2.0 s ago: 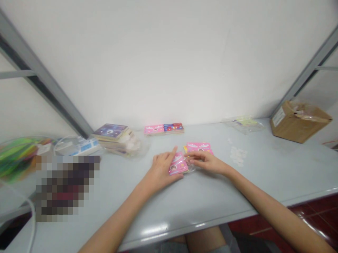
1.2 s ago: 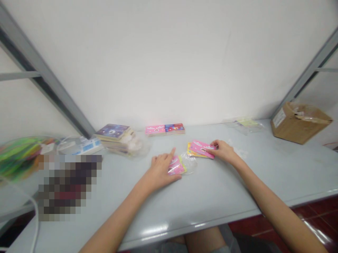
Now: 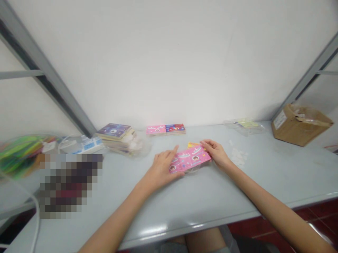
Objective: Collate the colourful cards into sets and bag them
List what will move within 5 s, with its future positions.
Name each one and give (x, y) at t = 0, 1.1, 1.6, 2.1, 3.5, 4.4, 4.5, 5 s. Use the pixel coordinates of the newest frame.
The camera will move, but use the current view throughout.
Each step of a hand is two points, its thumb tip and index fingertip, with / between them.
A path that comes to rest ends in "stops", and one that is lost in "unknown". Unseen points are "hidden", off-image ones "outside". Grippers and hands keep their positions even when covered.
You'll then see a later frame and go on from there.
clear plastic bag of cards: (180, 166) (184, 167) (182, 165) (182, 164) (183, 172) (185, 165) (184, 164) (182, 164)
pink card: (193, 157) (180, 167) (179, 164) (179, 163) hidden hidden hidden hidden
yellow card: (193, 145) (199, 151) (201, 151) (207, 152) (199, 168) (181, 165) (180, 163) (179, 164)
left hand: (185, 174)/(179, 146) (184, 180)/(178, 150) (184, 175)/(177, 148) (184, 176)/(178, 146) (190, 184)/(186, 150) (187, 176)/(181, 147) (186, 174)/(180, 147) (184, 174)/(179, 148)
right hand: (203, 143)/(201, 145) (200, 150)/(199, 145) (204, 150)/(208, 146) (208, 144)/(209, 145) (205, 142)/(202, 144) (194, 155)/(190, 156) (198, 149)/(195, 149) (205, 149)/(211, 145)

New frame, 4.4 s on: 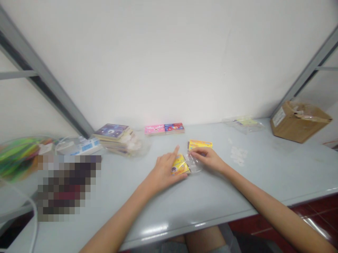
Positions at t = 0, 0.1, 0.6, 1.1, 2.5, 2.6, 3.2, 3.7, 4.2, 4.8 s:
yellow card: (200, 145) (200, 145) (202, 147) (204, 157) (183, 164) (181, 166) (179, 166) (177, 166) (176, 166) hidden
purple card: hidden hidden hidden (198, 145) (198, 145) (198, 145) (200, 147) (200, 147) (203, 155) (191, 158)
right hand: (193, 154)/(188, 155) (197, 148)/(193, 147) (204, 148)/(210, 143) (204, 144)/(204, 143) (191, 158)/(185, 151) (190, 160)/(184, 151) (204, 142)/(202, 138) (204, 145)/(208, 139) (206, 143)/(206, 143) (197, 146)/(199, 145)

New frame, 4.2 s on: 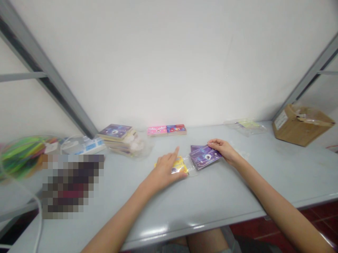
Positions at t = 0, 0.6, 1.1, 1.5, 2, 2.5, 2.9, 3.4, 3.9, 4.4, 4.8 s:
purple card: (205, 157) (194, 159) (182, 165) (182, 166) (182, 167) (182, 167) (182, 166) (181, 166) hidden hidden hidden
purple card: (196, 148) (196, 148) (196, 148) (202, 150) (208, 149) (214, 151) (203, 159) (201, 157) (182, 165) (183, 167) (182, 168)
left hand: (187, 175)/(180, 148) (187, 173)/(181, 148) (188, 175)/(183, 150) (188, 175)/(184, 152) (188, 177)/(182, 155) (189, 181)/(180, 156) (188, 177)/(181, 153) (189, 174)/(181, 150) (189, 175)/(181, 151) (189, 179)/(181, 151) (188, 178)/(181, 152)
right hand: (209, 144)/(208, 144) (199, 147)/(201, 147) (195, 152)/(191, 154) (205, 153)/(209, 145) (208, 151)/(214, 148) (213, 143)/(214, 144) (203, 147)/(203, 149) (206, 145)/(209, 145) (196, 156)/(189, 156) (220, 142)/(220, 138) (230, 143)/(231, 142)

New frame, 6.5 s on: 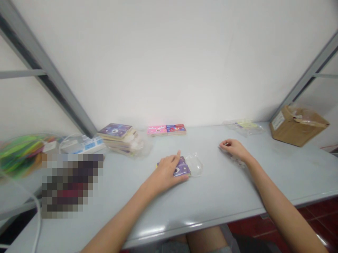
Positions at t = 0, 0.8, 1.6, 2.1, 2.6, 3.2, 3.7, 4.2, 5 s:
right hand: (221, 146)/(222, 148) (206, 152)/(205, 152) (234, 149)/(236, 147) (230, 150)/(231, 152) (228, 153)/(226, 151) (224, 154)/(222, 152) (210, 152)/(209, 151) (209, 152)/(204, 148) (226, 153)/(223, 152)

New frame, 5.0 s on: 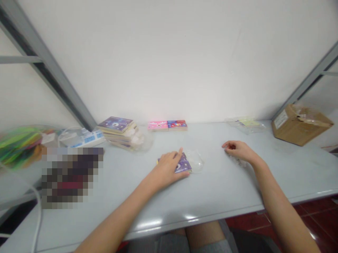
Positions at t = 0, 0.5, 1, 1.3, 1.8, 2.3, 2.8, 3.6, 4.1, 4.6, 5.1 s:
clear plastic bag of cards: (185, 162) (185, 163) (185, 163) (185, 163) (185, 163) (186, 163) (185, 163) (185, 164) (185, 164) (184, 163) (180, 153)
purple card: (183, 164) (183, 164) (183, 164) (182, 164) (183, 164) (183, 164) (182, 163) (182, 165) (182, 165) (182, 164) (179, 154)
small white piece: hidden hidden hidden hidden hidden hidden hidden hidden (224, 156) (193, 149) hidden
left hand: (190, 174)/(184, 149) (189, 174)/(184, 149) (189, 174)/(184, 150) (189, 174)/(184, 150) (189, 174)/(184, 150) (189, 174)/(183, 150) (189, 174)/(184, 150) (189, 175)/(184, 151) (189, 174)/(185, 151) (190, 177)/(184, 150) (186, 162)/(178, 134)
right hand: (227, 150)/(223, 149) (205, 155)/(201, 153) (217, 149)/(215, 147) (213, 150)/(211, 149) (211, 148)/(208, 145) (228, 155)/(226, 151) (219, 150)/(216, 150) (230, 154)/(228, 152) (227, 157)/(225, 158) (197, 150)/(193, 151) (200, 144)/(195, 140)

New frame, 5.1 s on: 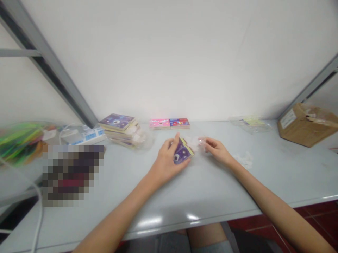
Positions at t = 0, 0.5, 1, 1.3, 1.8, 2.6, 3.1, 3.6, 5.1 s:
clear plastic bag of cards: (183, 151) (188, 155) (187, 161) (186, 161) (185, 162) (185, 159) (184, 149) hidden (116, 116)
purple card: (181, 153) (185, 155) (186, 162) (185, 161) (184, 162) (184, 159) (183, 148) hidden (114, 113)
left hand: (189, 161)/(181, 132) (193, 167)/(186, 137) (195, 172)/(194, 143) (194, 171)/(193, 150) (193, 172)/(192, 156) (188, 174)/(187, 149) (187, 161)/(186, 141) (191, 165)/(193, 166) (189, 166)/(189, 168)
right hand: (203, 143)/(198, 139) (201, 146)/(193, 135) (192, 166)/(185, 144) (190, 168)/(183, 146) (191, 159)/(184, 143) (191, 161)/(189, 140) (192, 149)/(186, 146) unknown

